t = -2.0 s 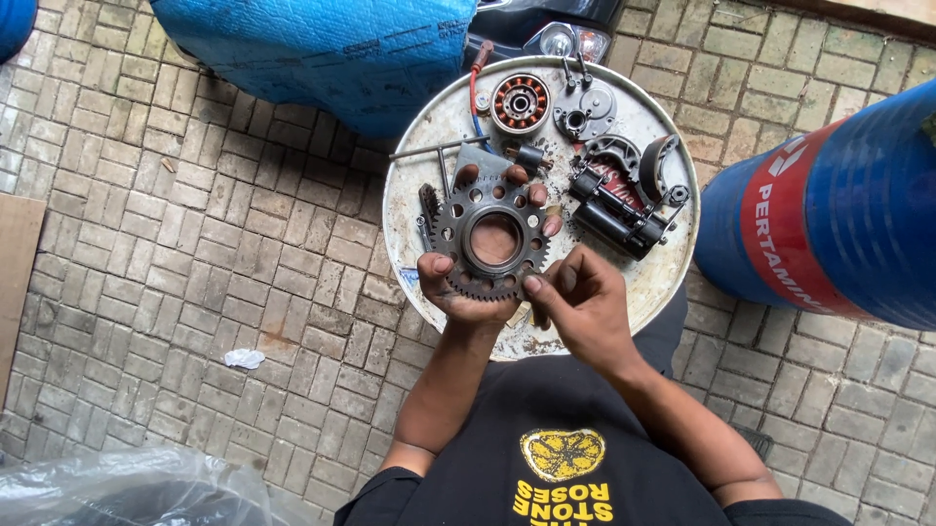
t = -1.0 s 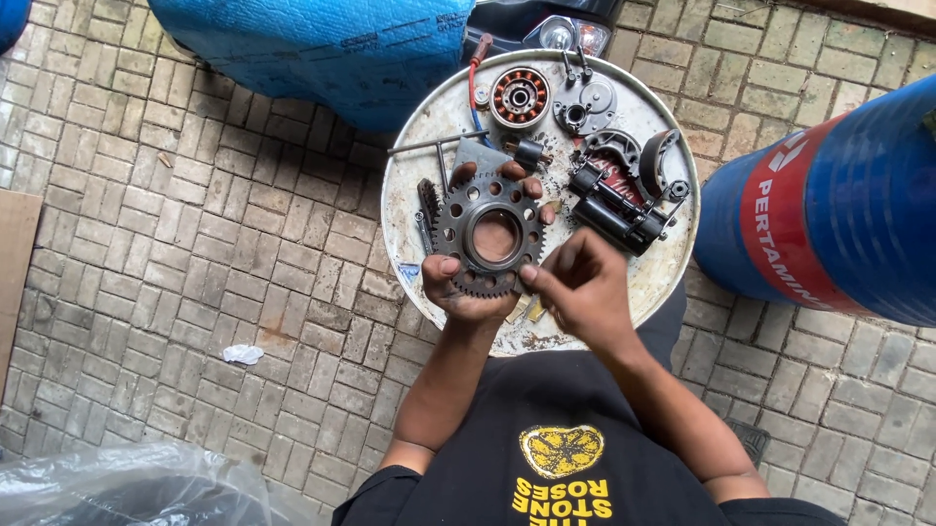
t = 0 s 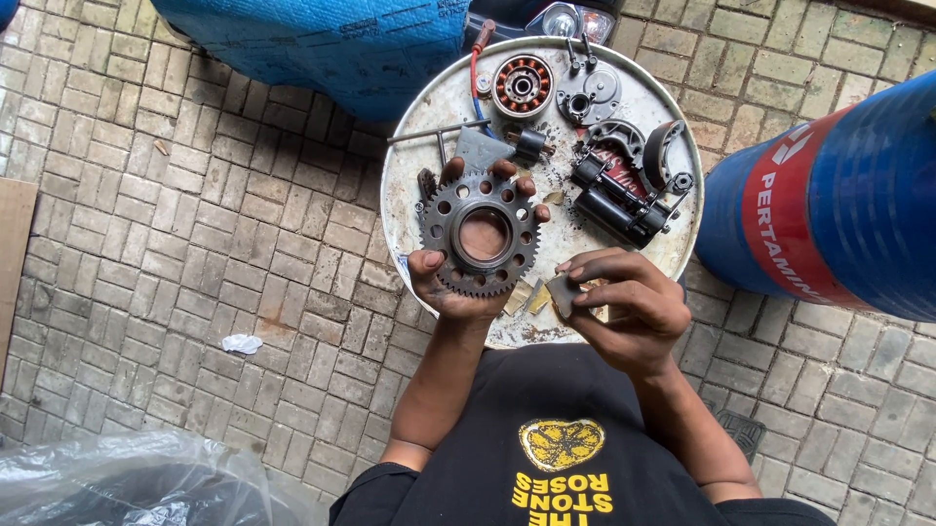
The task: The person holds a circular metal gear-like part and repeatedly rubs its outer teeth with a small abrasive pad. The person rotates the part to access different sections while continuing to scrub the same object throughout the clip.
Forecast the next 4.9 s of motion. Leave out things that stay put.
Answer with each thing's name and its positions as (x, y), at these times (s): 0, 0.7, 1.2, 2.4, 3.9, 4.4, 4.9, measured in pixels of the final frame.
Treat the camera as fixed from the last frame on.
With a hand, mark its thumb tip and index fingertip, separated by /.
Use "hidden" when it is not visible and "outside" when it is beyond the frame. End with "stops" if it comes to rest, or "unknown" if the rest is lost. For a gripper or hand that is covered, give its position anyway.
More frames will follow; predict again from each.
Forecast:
perforated metal gear: (481, 234) (483, 236) (485, 236) (495, 238) (501, 239) stops
small abrasive pad: (563, 294) (567, 306) (560, 320) (538, 280) (536, 293) (530, 286) (532, 285)
left hand: (436, 265)/(455, 163) (439, 265)/(457, 163) (441, 266)/(462, 163) (462, 276)/(477, 167) (468, 280)/(482, 177) (465, 282)/(486, 175) (465, 271)/(492, 173)
right hand: (555, 306)/(575, 304) (551, 307)/(570, 318) (547, 312)/(565, 335) (531, 270)/(546, 283) (529, 284)/(550, 265) (530, 274)/(557, 245) (535, 270)/(572, 244)

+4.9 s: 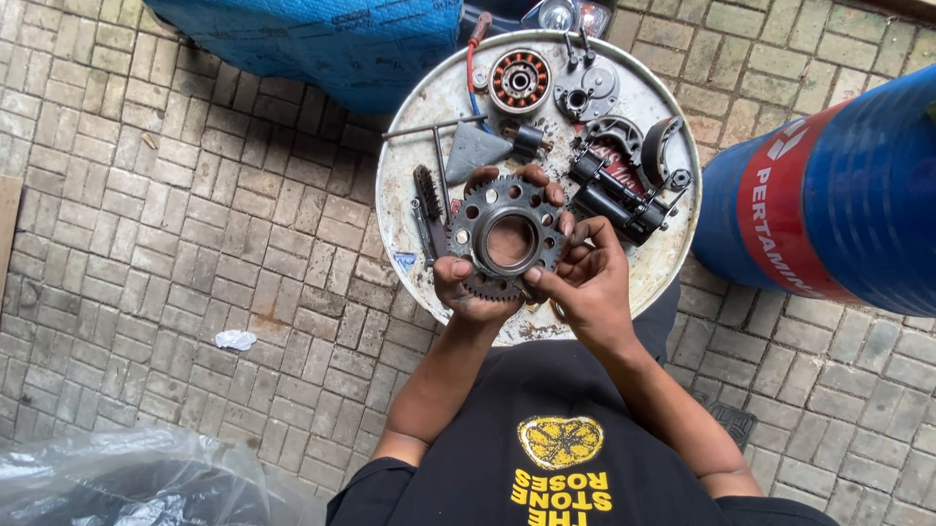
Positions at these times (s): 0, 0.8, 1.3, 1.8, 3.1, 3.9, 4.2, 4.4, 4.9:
perforated metal gear: (506, 240) (507, 232) (515, 237) (523, 246) (521, 278) (529, 273) (525, 231) stops
small abrasive pad: (531, 285) (537, 284) (540, 293) (540, 296) (545, 313) (562, 310) hidden hidden hidden
left hand: (465, 272)/(492, 173) (464, 261)/(493, 164) (471, 263)/(506, 166) (478, 266)/(515, 171) (477, 300)/(504, 207) (485, 290)/(505, 192) (490, 224)/(516, 193) (510, 226)/(520, 212) (515, 235)/(506, 233)
right hand: (534, 270)/(571, 243) (546, 267)/(584, 255) (544, 277)/(587, 261) (538, 282)/(588, 275) (545, 300)/(584, 299) (561, 302)/(572, 288) (553, 258)/(555, 253) (560, 245)/(562, 241) (559, 247)/(562, 241)

